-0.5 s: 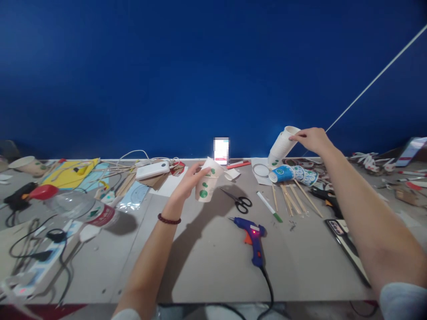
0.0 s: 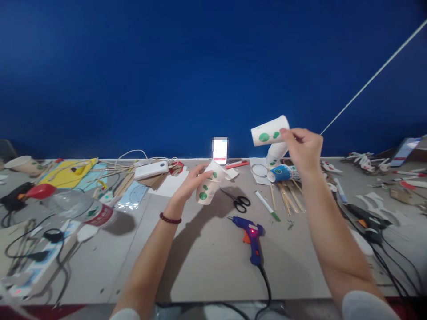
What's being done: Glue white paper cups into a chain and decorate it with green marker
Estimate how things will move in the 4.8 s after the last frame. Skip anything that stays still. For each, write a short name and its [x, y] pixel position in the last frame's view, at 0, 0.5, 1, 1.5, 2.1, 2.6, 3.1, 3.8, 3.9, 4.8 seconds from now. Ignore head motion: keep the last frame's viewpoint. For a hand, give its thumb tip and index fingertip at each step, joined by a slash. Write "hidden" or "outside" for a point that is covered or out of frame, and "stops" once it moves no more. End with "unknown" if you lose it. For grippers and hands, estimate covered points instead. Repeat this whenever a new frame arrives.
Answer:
chain of two white paper cups with green leaves: [209, 183] [208, 191] [206, 188] [206, 188] [205, 203] [205, 205] [206, 206] [202, 196] stops
single white paper cup with green leaves: [270, 132] [229, 166] [229, 170] [230, 170] [223, 178] [221, 180] [221, 180] [209, 168] stops
left hand: [212, 171]/[213, 166] [213, 172]/[215, 163] [214, 174]/[216, 164] [214, 174]/[216, 163] [218, 173]/[219, 170] [225, 180]/[222, 176] [224, 180]/[222, 174] [210, 170]/[210, 163] stops
right hand: [282, 130]/[279, 136] [236, 168]/[235, 173] [229, 180]/[229, 179] [229, 181]/[228, 179] [225, 190]/[222, 190] [226, 191]/[221, 192] [226, 190]/[221, 191] [246, 196]/[249, 203] [246, 210]/[255, 221] [252, 243]/[261, 260]

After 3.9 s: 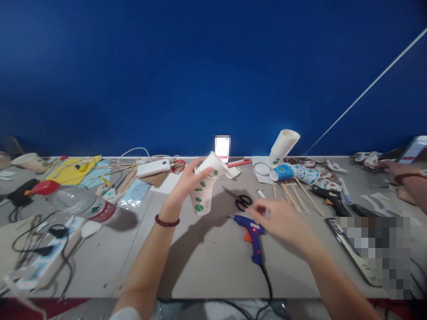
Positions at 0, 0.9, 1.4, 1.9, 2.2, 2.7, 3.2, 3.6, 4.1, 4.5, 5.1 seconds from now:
single white paper cup with green leaves: [211, 166] [211, 165] [209, 163] [205, 160] [204, 160] [207, 160] [208, 161] stops
blue hot glue gun with orange trigger: [254, 231] [258, 231] [268, 220] [258, 174] [262, 171] [251, 176] stops
left hand: [212, 168]/[211, 161] [212, 169]/[210, 160] [207, 165]/[206, 157] [201, 162]/[202, 155] [201, 161]/[203, 156] [202, 161]/[205, 156] [203, 162]/[206, 156] stops
right hand: [247, 209]/[257, 219] [254, 242]/[262, 259] [257, 232]/[256, 231] [252, 182]/[246, 185] [256, 181]/[252, 183] [244, 187]/[242, 187] [243, 186]/[242, 186] [243, 186]/[242, 186] [243, 187]/[244, 186] stops

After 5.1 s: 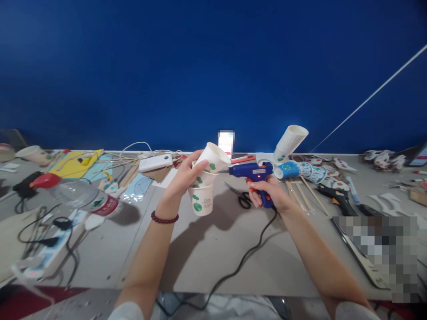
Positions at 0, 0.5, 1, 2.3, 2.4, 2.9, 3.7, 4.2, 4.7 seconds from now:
chain of two white paper cups with green leaves: [202, 191] [202, 192] [202, 193] [204, 187] [202, 185] [198, 181] [195, 177] [197, 179] [197, 180]
single white paper cup with green leaves: [213, 158] [213, 159] [213, 159] [208, 152] [205, 151] [199, 150] [191, 144] [194, 146] [195, 145]
blue hot glue gun with orange trigger: [258, 174] [258, 174] [258, 174] [260, 176] [263, 173] [267, 174] [257, 217] stops
left hand: [208, 160]/[211, 154] [208, 160]/[211, 154] [209, 160]/[211, 154] [200, 152]/[207, 153] [199, 152]/[204, 151] [198, 152]/[194, 146] [185, 146]/[187, 144] [188, 147]/[190, 145] [189, 147]/[191, 145]
right hand: [249, 185]/[250, 183] [249, 184]/[251, 184] [250, 184]/[251, 184] [246, 181]/[247, 186] [251, 176]/[251, 183] [256, 184]/[253, 187] [252, 218]/[256, 229] [249, 223]/[254, 232] [254, 222]/[264, 239]

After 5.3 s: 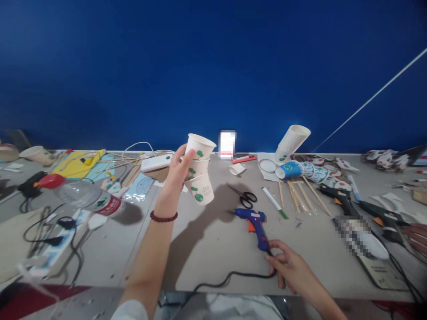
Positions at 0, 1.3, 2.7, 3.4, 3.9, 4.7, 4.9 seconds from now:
chain of two white paper cups with green leaves: [199, 181] [203, 203] stops
single white paper cup with green leaves: [199, 148] [223, 174] [224, 175] [225, 175] [228, 178] stops
left hand: [194, 149]/[196, 147] [224, 179]/[226, 166] [222, 176]/[225, 163] [224, 177]/[226, 165] [227, 180]/[229, 168] stops
right hand: [264, 254]/[265, 250] [229, 193]/[224, 187] [232, 190]/[225, 186] [231, 190]/[225, 186] [228, 194]/[222, 189] stops

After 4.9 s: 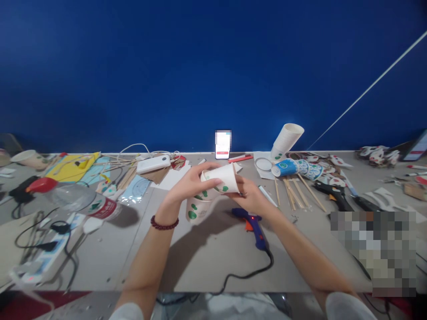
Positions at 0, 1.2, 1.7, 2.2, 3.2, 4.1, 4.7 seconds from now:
chain of two white paper cups with green leaves: [200, 204] [212, 208] [218, 214] [224, 220] [225, 205] [223, 193] [228, 197]
single white paper cup with green leaves: [222, 179] [227, 169] [231, 171] [235, 171] [230, 165] [222, 158] [227, 164]
left hand: [221, 180]/[222, 169] [216, 161]/[231, 174] unknown
right hand: [224, 192]/[217, 189] [236, 187]/[231, 175] [238, 195]/[235, 175] [246, 189]/[256, 175] [240, 191]/[244, 204] [235, 183]/[233, 182] [237, 178]/[236, 182]

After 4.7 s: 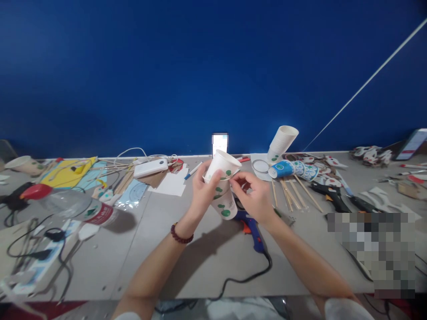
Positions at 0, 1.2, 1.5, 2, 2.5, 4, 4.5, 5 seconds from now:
chain of two white paper cups with green leaves: [224, 199] [217, 207] [218, 207] [214, 209] [213, 213] [232, 175] stops
single white paper cup with green leaves: [223, 166] [226, 169] [227, 168] [219, 161] [229, 174] [210, 179] stops
left hand: [220, 170]/[217, 164] [220, 173]/[220, 164] [221, 173]/[220, 164] [203, 159]/[223, 168] [219, 171]/[225, 169] [231, 199]/[225, 161] [228, 187]/[222, 158] [229, 188]/[223, 158]
right hand: [233, 181]/[232, 184] [225, 199]/[234, 189] [233, 187]/[230, 191] [250, 170]/[253, 186] [238, 195]/[234, 175] [243, 188]/[237, 187] [248, 186]/[236, 186] [245, 189]/[237, 187]

